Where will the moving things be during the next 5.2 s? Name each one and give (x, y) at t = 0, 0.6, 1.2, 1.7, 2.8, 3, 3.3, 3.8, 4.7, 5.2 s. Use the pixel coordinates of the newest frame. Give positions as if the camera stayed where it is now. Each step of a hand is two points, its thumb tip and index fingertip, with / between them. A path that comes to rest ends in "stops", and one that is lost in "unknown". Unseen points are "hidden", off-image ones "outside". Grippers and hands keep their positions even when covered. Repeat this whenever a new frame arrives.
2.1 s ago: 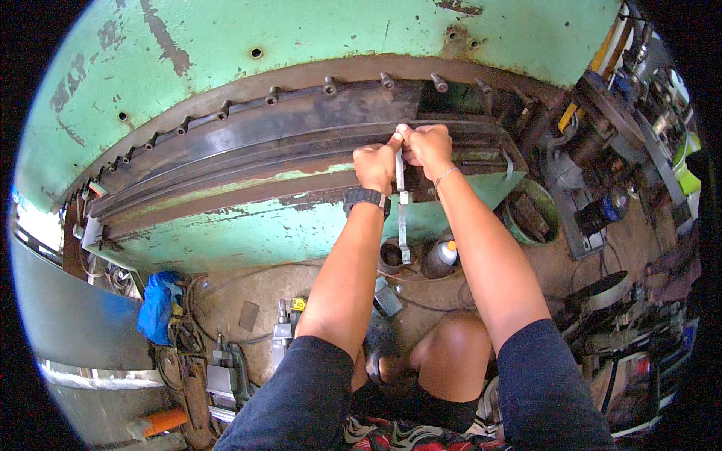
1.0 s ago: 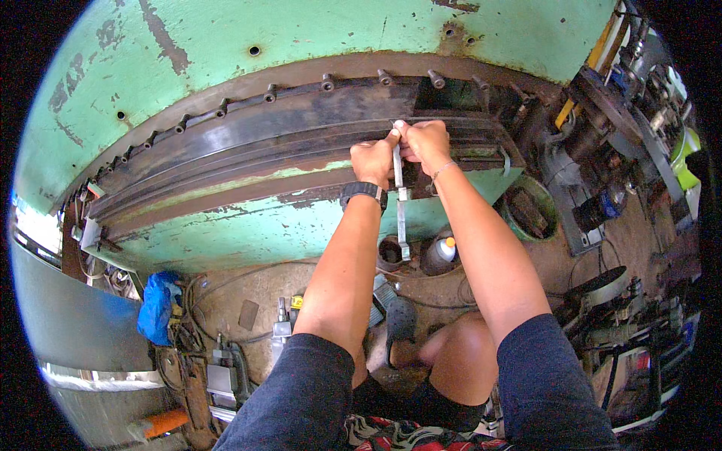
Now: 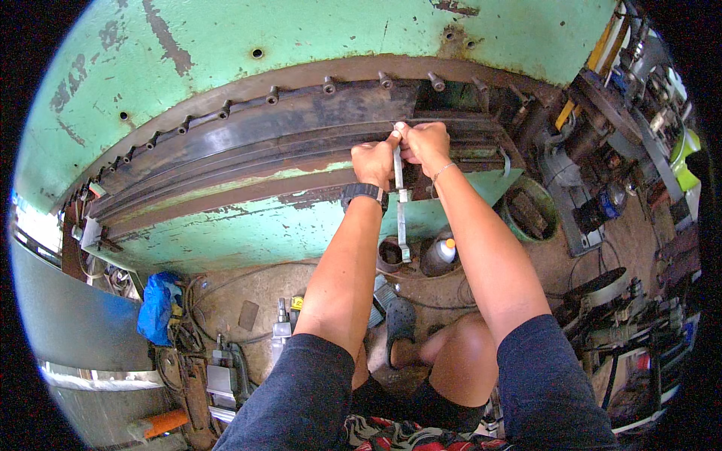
bent metal strip: (403, 195) (402, 195) (411, 191) (419, 188) (412, 190) (413, 190) (420, 191) (448, 171) (443, 209) (430, 211)
left hand: (396, 134)/(390, 148) (393, 132)/(390, 149) (393, 158)/(399, 167) (409, 168)/(409, 164) (404, 179)/(407, 177) (405, 181)/(408, 176) (412, 178)/(416, 173) (439, 177)/(442, 175) (436, 190)/(441, 185) (433, 179)/(429, 170)
right hand: (397, 124)/(404, 138) (396, 123)/(402, 139) (422, 136)/(417, 149) (416, 169)/(416, 170) (411, 172)/(403, 177) (412, 173)/(404, 177) (418, 170)/(411, 173) (464, 194)/(451, 193) (430, 258)/(409, 265) (434, 260)/(434, 255)

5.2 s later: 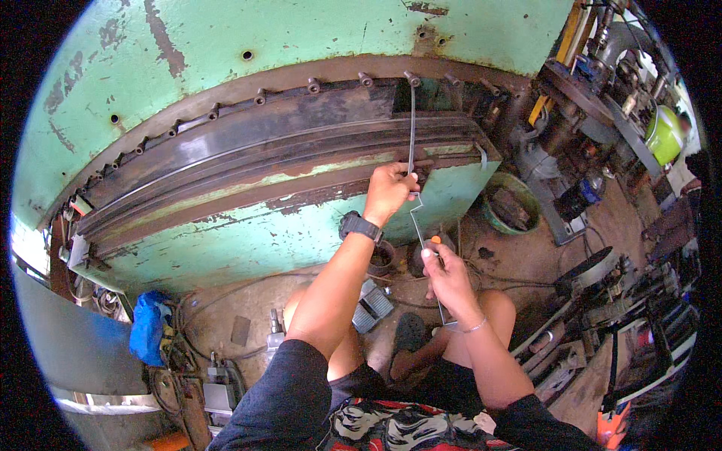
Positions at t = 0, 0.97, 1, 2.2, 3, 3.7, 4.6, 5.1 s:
bent metal strip: (416, 205) (439, 207) (440, 204) (438, 199) (424, 205) (420, 204) (423, 200) (426, 195)
left hand: (417, 175)/(412, 168) (393, 150)/(397, 149) (392, 148)/(395, 146) (380, 135)/(383, 144) (378, 135)/(383, 144) (372, 135)/(376, 143) (375, 132)/(380, 140) (378, 132)/(381, 140)
right hand: (425, 251)/(424, 248) (408, 151)/(393, 165) (406, 150)/(392, 164) (388, 142)/(383, 145) stops

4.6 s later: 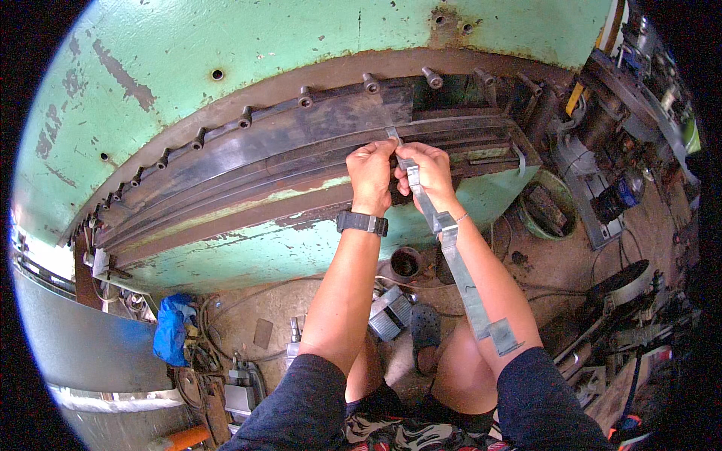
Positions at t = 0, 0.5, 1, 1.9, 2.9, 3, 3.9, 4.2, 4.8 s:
bent metal strip: (446, 224) (450, 217) (451, 219) (444, 224) (437, 48) (437, 48) (457, 43) (455, 36) (468, 50)
left hand: (392, 139)/(397, 148) (395, 139)/(399, 148) (391, 138)/(396, 147) (390, 139)/(392, 151) (365, 149)/(382, 156) (359, 150)/(375, 155) (331, 148)/(350, 151) (340, 158)/(359, 163) (345, 160)/(364, 166)
right hand: (401, 148)/(397, 153) (404, 145)/(400, 152) (400, 147)/(397, 150) (402, 147)/(398, 155) (427, 124)/(414, 138) (426, 134)/(422, 134) (404, 112)/(412, 117) (399, 112)/(410, 122) (416, 113)/(423, 122)

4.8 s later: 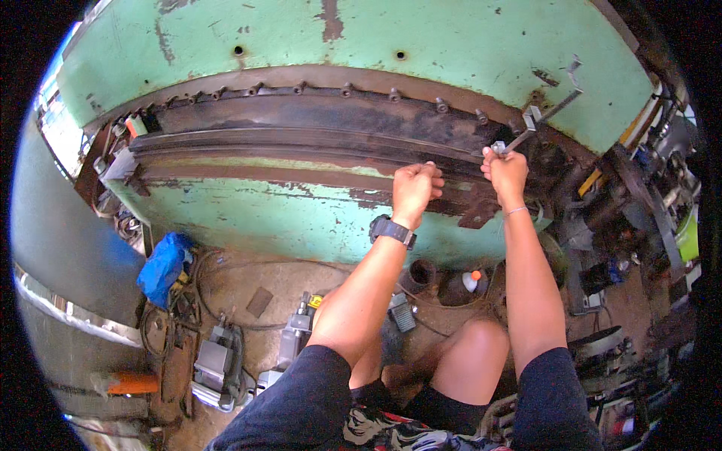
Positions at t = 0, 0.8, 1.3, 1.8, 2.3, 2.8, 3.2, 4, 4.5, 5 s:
bent metal strip: (532, 118) (541, 154) (520, 223) (487, 233) (483, 221) (464, 200) (466, 215) (477, 200) (463, 196) (463, 192)
left hand: (430, 161)/(438, 172) (469, 197)/(471, 197) (479, 205)/(485, 209) (493, 224)/(492, 221) (485, 209)/(483, 206) (474, 188)/(472, 188) (463, 191)/(465, 186) (479, 201)/(467, 208) (461, 197)/(453, 204) (463, 190)/(451, 201)
right hand: (483, 149)/(485, 158) (520, 180)/(523, 188) (532, 212)/(524, 221) (477, 238)/(467, 245) (475, 224)/(464, 227) (463, 199)/(452, 209) (485, 200)/(467, 205) (503, 184)/(491, 189) (472, 167)/(465, 176) (469, 175)/(460, 184)

